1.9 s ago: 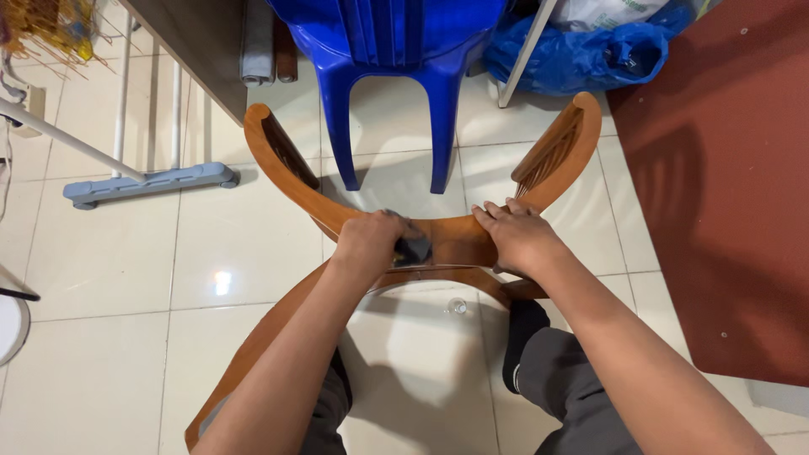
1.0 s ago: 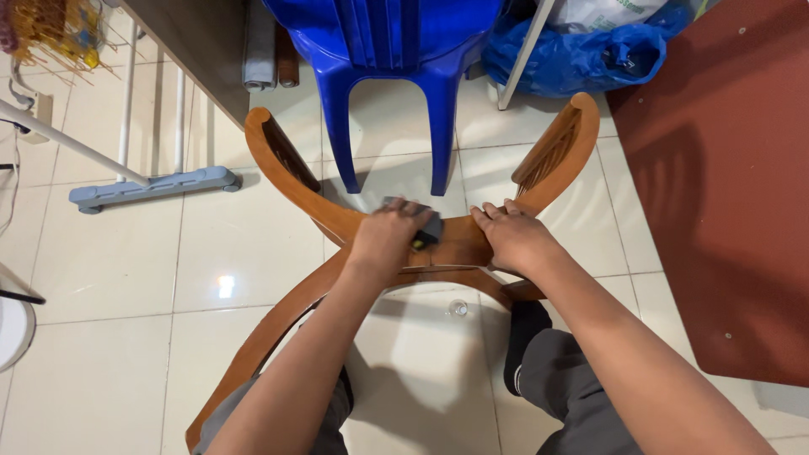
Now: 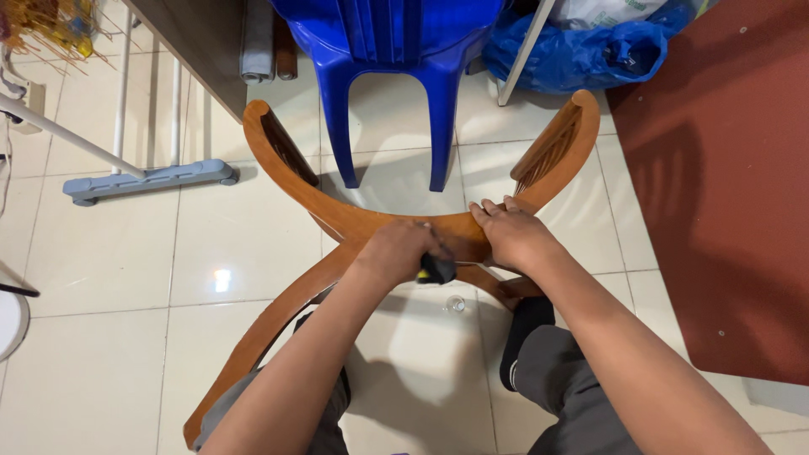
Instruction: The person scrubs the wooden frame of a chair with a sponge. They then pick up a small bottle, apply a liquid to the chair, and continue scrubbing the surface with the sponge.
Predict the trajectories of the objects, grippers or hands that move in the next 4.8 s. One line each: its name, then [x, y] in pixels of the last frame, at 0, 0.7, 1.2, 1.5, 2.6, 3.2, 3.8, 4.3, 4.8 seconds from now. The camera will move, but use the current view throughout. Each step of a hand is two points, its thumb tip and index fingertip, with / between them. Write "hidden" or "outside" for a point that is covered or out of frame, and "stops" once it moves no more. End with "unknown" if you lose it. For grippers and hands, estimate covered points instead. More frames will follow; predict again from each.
dark gray and yellow sponge: [435, 265] [428, 270] [438, 238] [418, 271] [402, 213] [367, 243] [437, 265] [347, 208] [414, 274]
left hand: [421, 254]/[449, 257] [414, 258]/[442, 261] [411, 245]/[448, 230] [394, 262]/[428, 260] [381, 231]/[405, 201] [344, 240]/[373, 225] [413, 273]/[445, 262] [328, 226]/[343, 188] [395, 263]/[423, 258]
right hand: [504, 247]/[471, 201] [499, 254]/[474, 201] [500, 254]/[474, 202] [501, 250]/[474, 202] [499, 257]/[476, 202] stops

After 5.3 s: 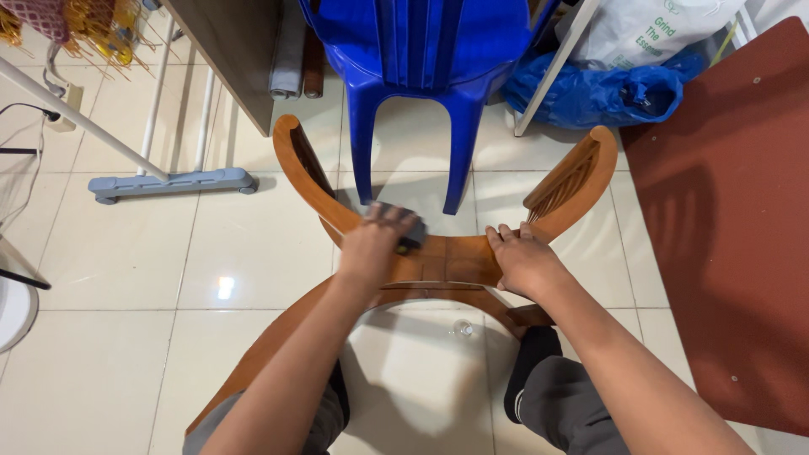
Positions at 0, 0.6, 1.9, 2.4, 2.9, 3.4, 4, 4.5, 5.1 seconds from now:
dark gray and yellow sponge: [407, 231] [374, 257] [444, 272] [413, 231] [428, 288] [436, 238] [390, 244] [451, 282] [425, 231]
left hand: [378, 243]/[413, 214] [354, 256]/[375, 241] [426, 285]/[454, 272] [387, 241]/[416, 216] [408, 283]/[443, 282] [404, 248]/[447, 225] [374, 254]/[394, 229] [423, 281]/[463, 279] [402, 244]/[434, 215]

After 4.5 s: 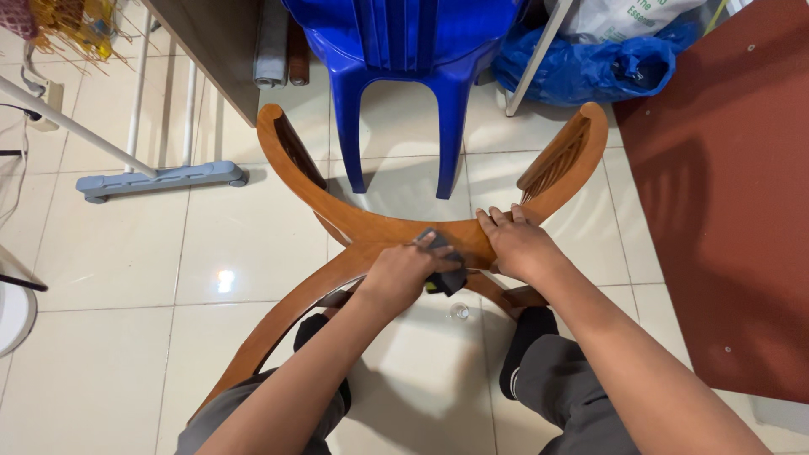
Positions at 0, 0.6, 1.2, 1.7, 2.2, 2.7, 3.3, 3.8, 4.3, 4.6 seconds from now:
dark gray and yellow sponge: [444, 269] [415, 219] [393, 253] [438, 265] [399, 221] [397, 269] [429, 230] [427, 227] [454, 230] [441, 222]
left hand: [415, 270]/[456, 266] [392, 233]/[424, 203] [368, 257]/[397, 239] [418, 271]/[449, 260] [374, 237]/[402, 207] [377, 272]/[407, 258] [416, 257]/[412, 202] [407, 248]/[412, 221] [407, 278]/[403, 224] [401, 268]/[400, 215]
right hand: [497, 268]/[480, 209] [498, 270]/[483, 209] [500, 268]/[481, 211] [502, 265]/[480, 209] [499, 272]/[482, 213] [496, 271]/[480, 210] [465, 254]/[443, 195] [449, 244]/[428, 208] [483, 241]/[462, 210] [474, 237]/[439, 208]

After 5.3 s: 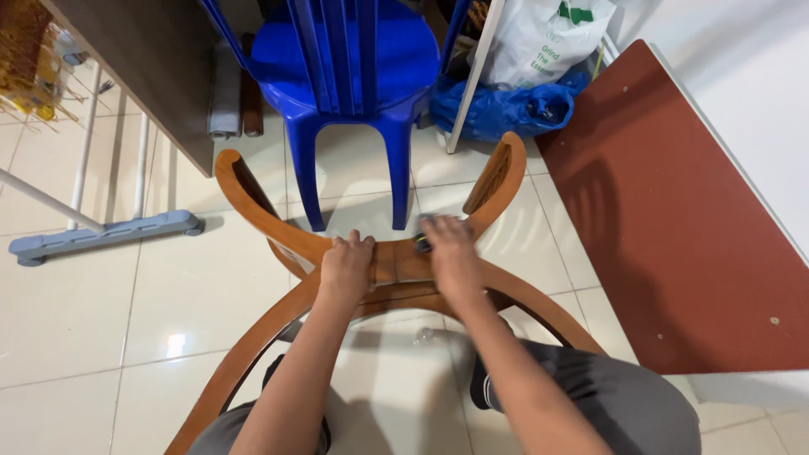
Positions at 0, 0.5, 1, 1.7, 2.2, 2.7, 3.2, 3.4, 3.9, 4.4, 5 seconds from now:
dark gray and yellow sponge: [427, 234] [455, 238] [439, 266] [451, 257] [400, 278] [389, 255] [449, 237] [377, 242] [402, 239] [335, 280] [330, 289]
left hand: [368, 285]/[365, 245] [362, 265]/[367, 244] [354, 275]/[374, 237] [348, 273]/[368, 233] [348, 275]/[368, 233] [353, 284]/[367, 235] [337, 293]/[346, 232] [323, 276]/[320, 259] [311, 279]/[316, 273] [304, 279]/[310, 276] [303, 276]/[305, 267]
right hand: [450, 245]/[427, 218] [469, 254]/[457, 227] [467, 275]/[438, 254] [465, 274]/[447, 244] [419, 288]/[393, 272] [423, 265]/[385, 242] [462, 252]/[451, 224] [402, 249]/[372, 228] [421, 254]/[397, 228] [358, 289]/[324, 277] [354, 301]/[317, 285]

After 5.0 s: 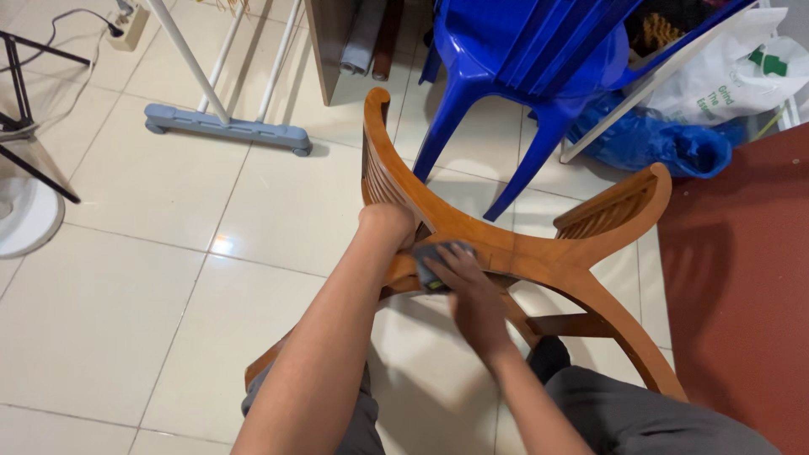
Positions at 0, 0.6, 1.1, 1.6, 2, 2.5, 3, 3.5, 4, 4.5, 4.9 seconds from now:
dark gray and yellow sponge: [437, 267] [424, 268] [410, 256] [471, 229] [475, 278] [444, 266] [438, 252] [516, 247] [567, 271] [518, 283] [557, 245]
left hand: [399, 241]/[400, 233] [404, 242]/[405, 230] [397, 239]/[398, 220] [416, 228]/[412, 221] [424, 232]/[423, 213] [402, 247]/[403, 242] [412, 226]/[406, 221] [452, 242]/[465, 221] [474, 265]/[486, 234] [453, 268]/[472, 237] [455, 261]/[482, 225]
right hand: [455, 286]/[430, 259] [448, 287]/[417, 263] [427, 263]/[401, 240] [487, 250]/[467, 217] [507, 286]/[466, 275] [470, 290]/[439, 263] [459, 270]/[433, 246] [535, 264]/[512, 231] [599, 291]/[562, 259] [558, 300]/[512, 284] [577, 264]/[548, 232]

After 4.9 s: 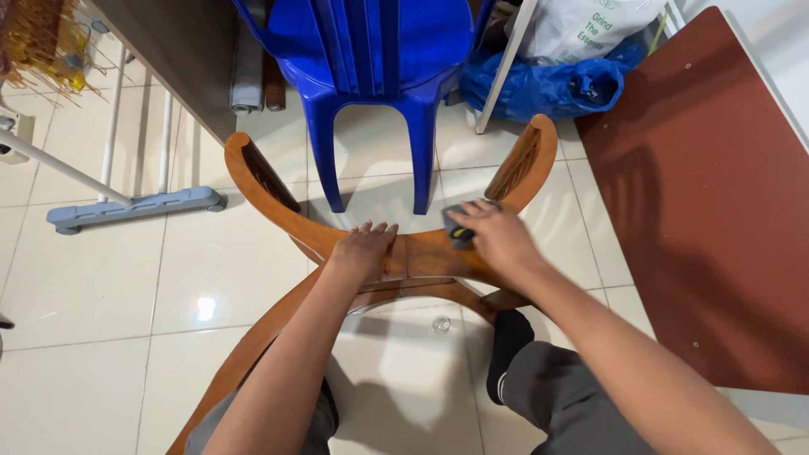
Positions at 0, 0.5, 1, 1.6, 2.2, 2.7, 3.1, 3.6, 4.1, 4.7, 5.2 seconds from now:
dark gray and yellow sponge: [461, 224] [469, 261] [421, 263] [414, 253] [451, 224] [452, 229] [458, 271] [421, 248] [450, 223] [472, 250] [434, 274]
left hand: [377, 268]/[393, 224] [362, 291]/[372, 225] [356, 289]/[366, 222] [352, 288]/[365, 222] [351, 291]/[366, 221] [350, 293]/[369, 222] [354, 293]/[370, 223] [348, 294]/[369, 222] [350, 282]/[370, 219] [386, 291]/[388, 228] [384, 293]/[389, 229]
right hand: [486, 236]/[449, 214] [500, 262]/[459, 258] [459, 270]/[415, 266] [451, 262]/[406, 252] [481, 230]/[444, 213] [479, 238]/[442, 217] [490, 275]/[447, 282] [456, 256]/[410, 244] [476, 228]/[437, 206] [506, 258]/[462, 243] [462, 277]/[430, 284]

